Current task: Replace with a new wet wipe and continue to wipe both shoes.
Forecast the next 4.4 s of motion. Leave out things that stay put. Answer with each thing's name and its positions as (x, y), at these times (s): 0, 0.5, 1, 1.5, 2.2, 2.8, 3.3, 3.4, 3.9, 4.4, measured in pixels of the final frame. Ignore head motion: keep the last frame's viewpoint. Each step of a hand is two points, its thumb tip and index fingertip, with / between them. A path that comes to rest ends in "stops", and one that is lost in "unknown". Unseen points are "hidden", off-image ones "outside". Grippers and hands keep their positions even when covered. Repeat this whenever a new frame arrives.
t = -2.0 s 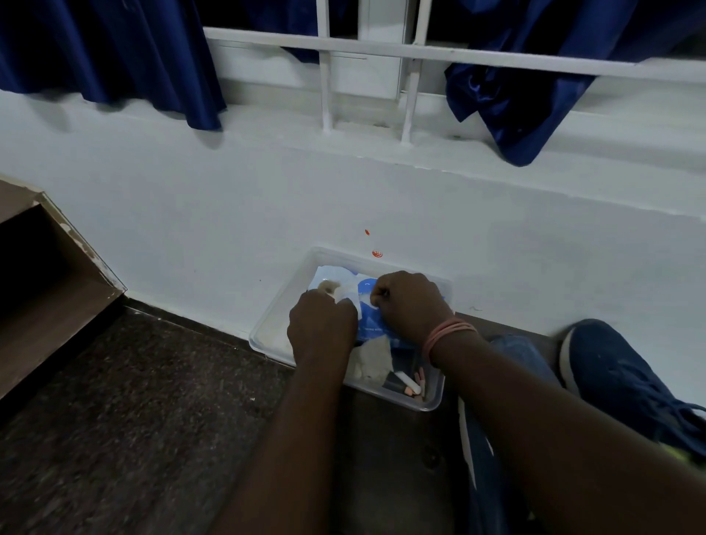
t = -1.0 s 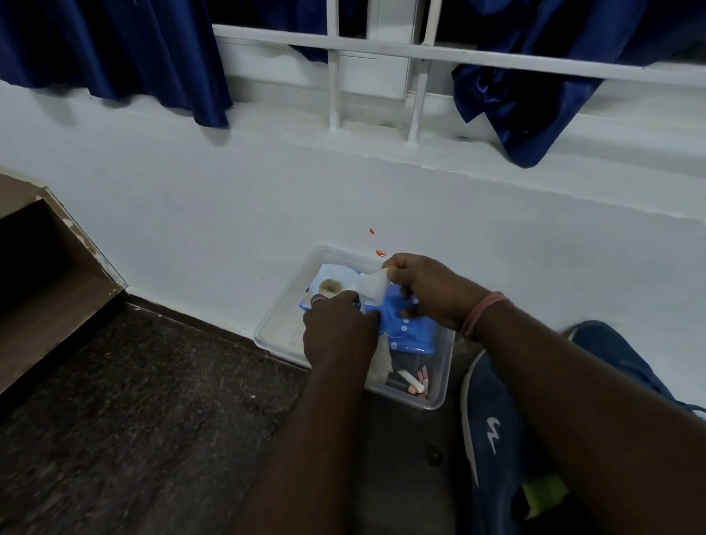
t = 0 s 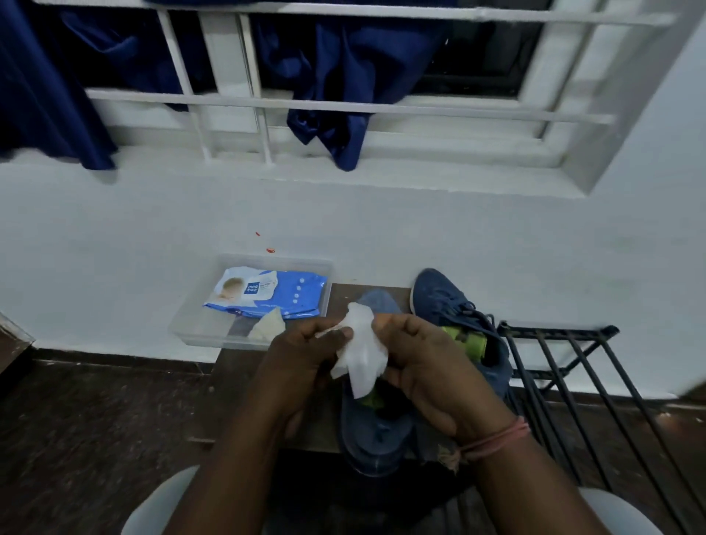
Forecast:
white wet wipe: (360, 350) (372, 372) (390, 359) (446, 330) (446, 322) (394, 366) (348, 348) (372, 365) (404, 385) (397, 345)
blue sneaker: (375, 406) (375, 406) (375, 406) (375, 406) (383, 374) (354, 391) (358, 426) (357, 424) (359, 408) (366, 427)
left hand: (351, 334)/(353, 333) (337, 319)/(355, 331) (383, 351)/(383, 297) (363, 353)/(378, 359) (404, 360)/(391, 363) (313, 325)/(341, 330) (295, 336)/(353, 356) (325, 356)/(358, 362) (319, 331)/(350, 340) (343, 357)/(368, 368)
right hand: (377, 326)/(366, 325) (396, 365)/(386, 351) (385, 326)/(390, 327) (464, 326)/(448, 313) (468, 318)/(457, 304) (355, 377)/(371, 341) (322, 292)/(300, 279) (344, 312)/(341, 325) (384, 392)/(399, 403) (388, 346)/(393, 314)

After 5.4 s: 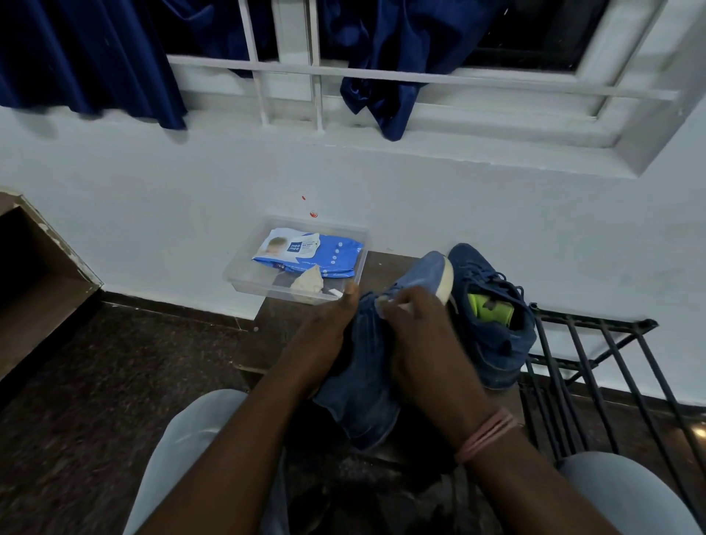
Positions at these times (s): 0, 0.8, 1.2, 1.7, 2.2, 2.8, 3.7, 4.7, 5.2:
white wet wipe: (386, 304) (355, 333) (361, 326) (359, 324) (358, 320) (361, 327) (412, 299) (397, 318) (419, 300)
blue sneaker: (373, 353) (366, 337) (355, 342) (360, 349) (359, 339) (355, 333) (360, 355) stops
left hand: (351, 273)/(381, 305) (342, 281)/(364, 316) (324, 274)/(353, 303) (333, 273)/(365, 302) (335, 273)/(367, 291) (342, 274)/(363, 287) (362, 325)/(344, 346) (353, 319)/(334, 343) (357, 319)/(334, 342)
right hand: (386, 332)/(381, 303) (355, 348)/(350, 346) (373, 334)/(362, 323) (370, 339)/(351, 325) (371, 340)/(352, 319) (375, 339)/(358, 321) (421, 310)/(411, 293) (408, 332)/(390, 319) (427, 309)/(411, 301)

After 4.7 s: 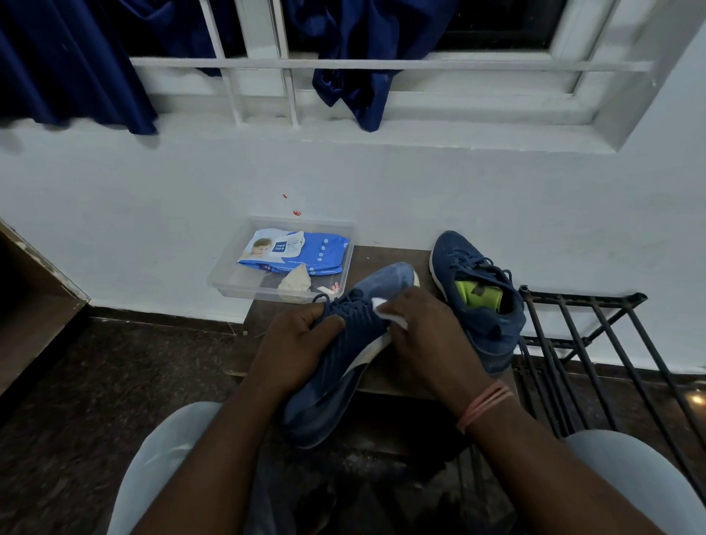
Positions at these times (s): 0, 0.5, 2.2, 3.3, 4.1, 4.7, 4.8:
white wet wipe: (385, 311) (406, 291) (368, 307) (359, 299) (347, 302) (373, 306) (405, 277)
blue sneaker: (347, 351) (350, 351) (368, 341) (359, 356) (362, 353) (356, 356) (357, 359)
left hand: (339, 316)/(321, 341) (344, 315)/(321, 340) (388, 344)/(370, 324) (389, 352)/(369, 326) (388, 353)/(367, 319) (382, 350)/(355, 312) (386, 353)/(353, 307)
right hand: (396, 324)/(378, 312) (415, 299)/(398, 293) (388, 321)/(379, 316) (372, 303)/(369, 299) (361, 319)/(348, 313) (383, 314)/(375, 312) (409, 290)/(404, 282)

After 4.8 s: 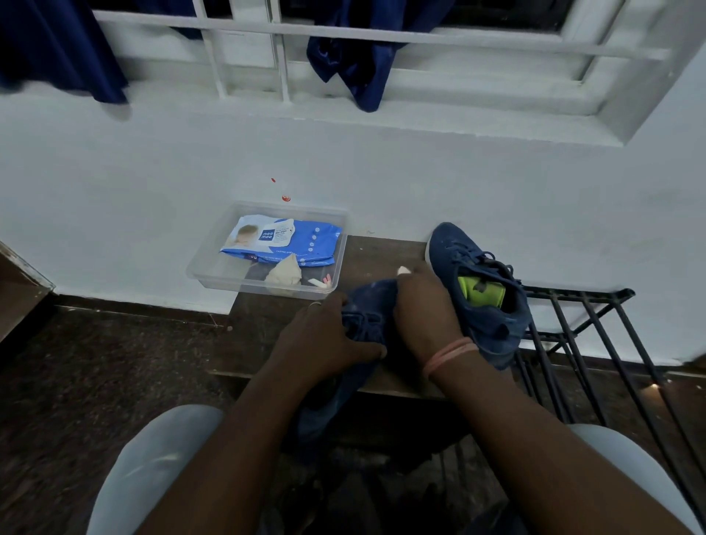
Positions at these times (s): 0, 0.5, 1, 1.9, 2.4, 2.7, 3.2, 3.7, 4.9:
white wet wipe: (404, 271) (388, 296) (353, 297) (388, 340) (411, 336) (426, 334) (410, 308) (388, 325) (327, 310)
blue sneaker: (353, 359) (349, 354) (347, 363) (334, 364) (373, 370) (346, 334) (347, 321) (348, 330) (335, 355)
left hand: (386, 353)/(348, 303) (382, 350)/(348, 297) (383, 351)/(348, 297) (295, 309)/(322, 337) (360, 371)/(366, 359) (362, 351)/(324, 301) (362, 348)/(337, 305) (346, 330)/(357, 318) (295, 274)/(350, 302)
right hand: (408, 285)/(402, 276) (402, 299)/(397, 302) (367, 301)/(364, 301) (393, 359)/(384, 344) (417, 352)/(409, 353) (439, 336)/(430, 333) (416, 302)/(413, 300) (404, 310)/(391, 316) (359, 357)/(328, 334)

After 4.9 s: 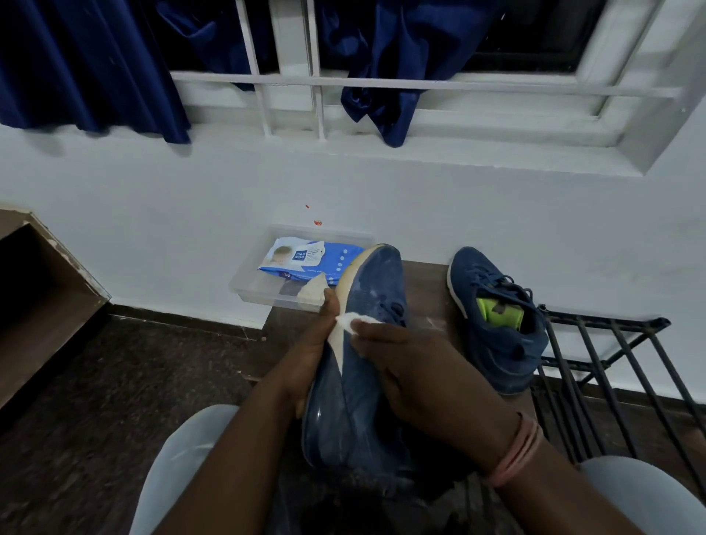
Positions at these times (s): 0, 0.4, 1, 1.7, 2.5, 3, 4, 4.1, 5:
white wet wipe: (353, 322) (357, 313) (385, 311) (360, 362) (350, 380) (391, 331) (373, 344) (386, 324) (360, 341)
blue sneaker: (359, 364) (358, 379) (371, 380) (360, 381) (358, 377) (365, 372) (354, 337) (357, 338) (359, 349)
left hand: (326, 289)/(373, 317) (339, 295)/(384, 316) (351, 295)/(383, 312) (348, 291)/(376, 306) (347, 295)/(375, 313) (352, 294)/(382, 311) (319, 277)/(359, 284) (319, 277)/(358, 285) (333, 283)/(378, 293)
right hand: (380, 365)/(353, 344) (379, 329)/(358, 324) (390, 311)/(384, 307) (365, 357)/(376, 362) (357, 377)/(348, 373) (386, 331)/(392, 338) (369, 348)/(371, 351) (380, 322)/(386, 333) (362, 344)/(367, 352)

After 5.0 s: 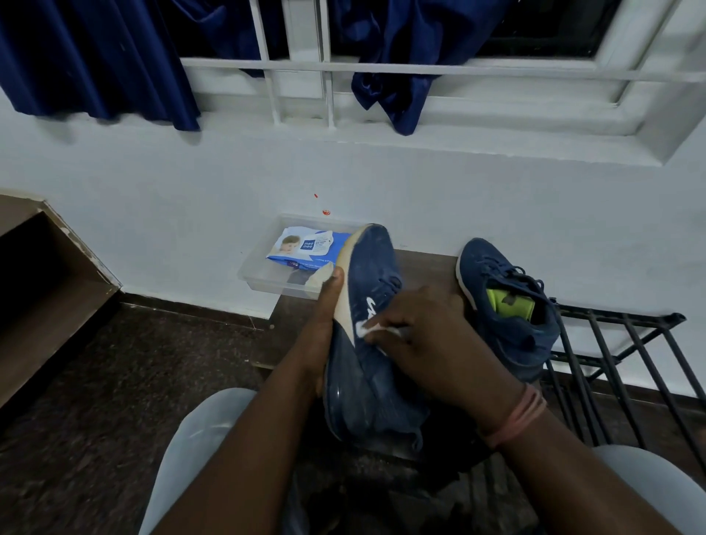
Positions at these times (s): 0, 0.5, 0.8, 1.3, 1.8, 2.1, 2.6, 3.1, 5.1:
white wet wipe: (368, 328) (381, 295) (370, 299) (424, 257) (396, 271) (412, 278) (433, 294) (394, 336) (350, 372)
blue sneaker: (367, 336) (382, 354) (380, 365) (393, 373) (393, 376) (395, 366) (389, 333) (365, 325) (375, 313)
left hand: (342, 270)/(387, 281) (356, 280)/(393, 290) (366, 271)/(395, 290) (370, 289)/(405, 302) (368, 290)/(406, 300) (373, 278)/(408, 294) (370, 300)/(387, 295) (345, 287)/(371, 294) (342, 279)/(365, 295)
right hand: (370, 331)/(376, 339) (383, 294)/(382, 295) (371, 303)/(365, 300) (429, 256)/(423, 258) (401, 283)/(391, 278) (413, 276)/(420, 300) (431, 283)/(423, 283) (401, 351)/(387, 341) (369, 382)/(354, 388)

